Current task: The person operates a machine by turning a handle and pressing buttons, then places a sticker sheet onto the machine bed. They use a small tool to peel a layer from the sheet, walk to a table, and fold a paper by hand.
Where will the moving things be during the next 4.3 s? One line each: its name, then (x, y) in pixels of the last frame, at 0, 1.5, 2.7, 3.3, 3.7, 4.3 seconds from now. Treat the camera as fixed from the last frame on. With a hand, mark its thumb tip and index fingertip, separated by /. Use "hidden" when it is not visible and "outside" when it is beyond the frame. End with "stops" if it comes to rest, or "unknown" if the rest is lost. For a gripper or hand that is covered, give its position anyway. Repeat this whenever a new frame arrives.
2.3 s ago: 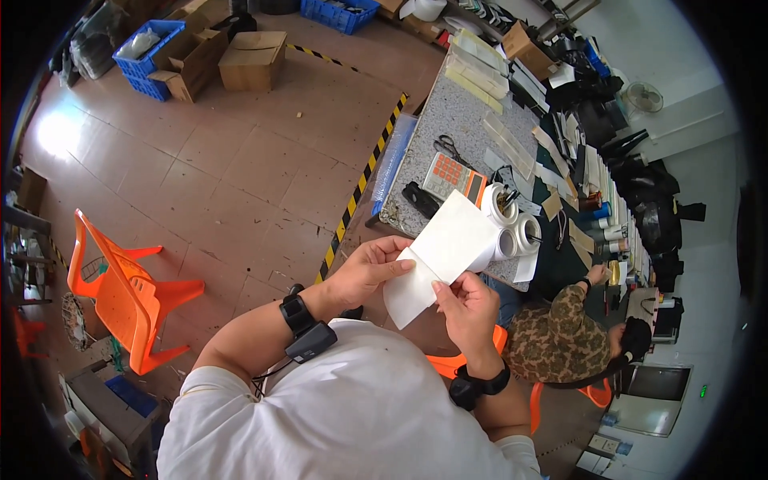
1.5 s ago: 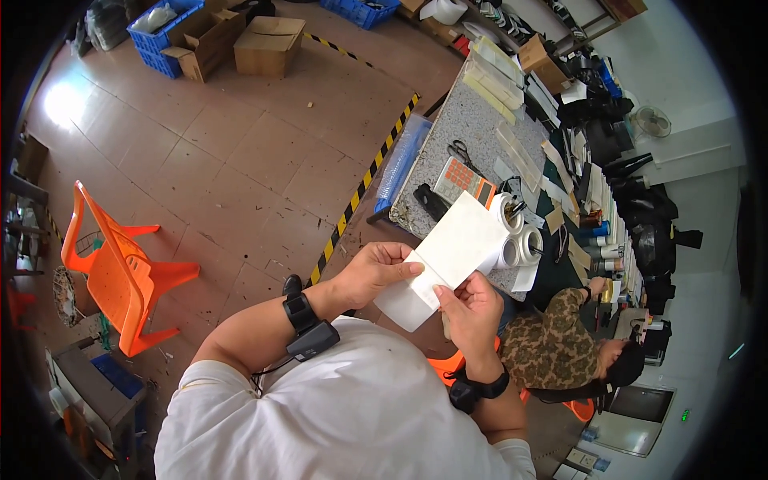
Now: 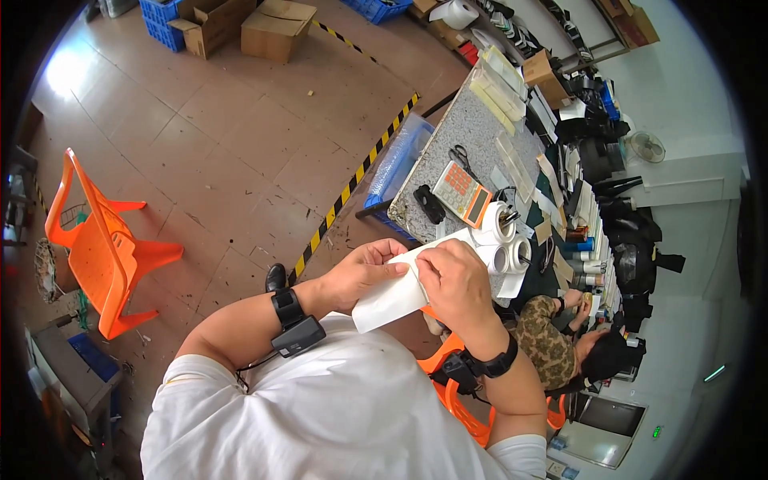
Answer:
white sticker sheet: (406, 281) (390, 291) (393, 285) (390, 287) (393, 283) (390, 290)
right hand: (421, 263)/(425, 260) (411, 258)/(413, 258) (408, 259)/(412, 258) (409, 258)/(415, 258) (413, 254)/(416, 252) (406, 257)/(411, 254)

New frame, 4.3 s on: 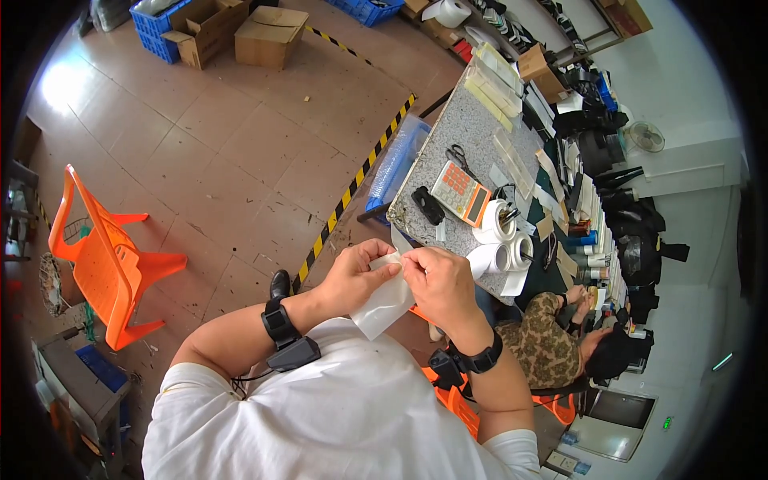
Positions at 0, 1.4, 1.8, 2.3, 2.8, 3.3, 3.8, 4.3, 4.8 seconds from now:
white sticker sheet: (389, 294) (387, 291) (382, 299) (384, 293) (382, 301) (387, 293) (401, 260) (411, 258) (392, 284)
left hand: (397, 266)/(395, 261) (396, 267)/(397, 264) (394, 271)/(395, 268) (395, 269)/(398, 267) (394, 274)/(394, 270) (394, 272)/(397, 268) (387, 252)/(390, 246) (398, 260)/(403, 257) (404, 269)/(407, 261)
right hand: (403, 261)/(408, 258) (404, 264)/(408, 264) (403, 269)/(408, 270) (406, 266)/(411, 269) (402, 272)/(408, 275) (406, 269)/(412, 270) (402, 274)/(403, 286) (406, 278)/(409, 285) (413, 260)/(414, 254)

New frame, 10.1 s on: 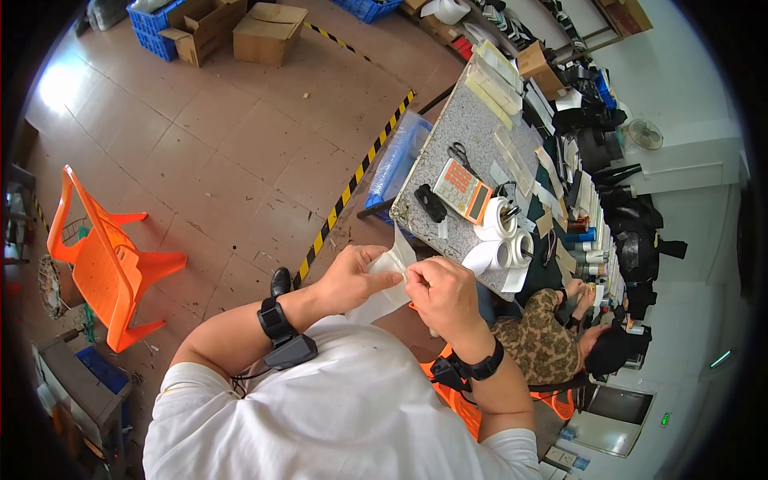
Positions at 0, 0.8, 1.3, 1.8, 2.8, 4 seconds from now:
white sticker sheet: (386, 288) (395, 275) (388, 290) (387, 292) (384, 290) (399, 215)
left hand: (398, 279)/(403, 269) (398, 270)/(408, 262) (400, 276)/(401, 274) (401, 277)/(401, 278) (398, 279)/(401, 277) (398, 264)/(406, 245)
right hand: (410, 273)/(413, 270) (419, 265)/(421, 260) (412, 274)/(414, 270) (414, 275)/(415, 272) (411, 274)/(412, 269) (412, 238)/(405, 249)

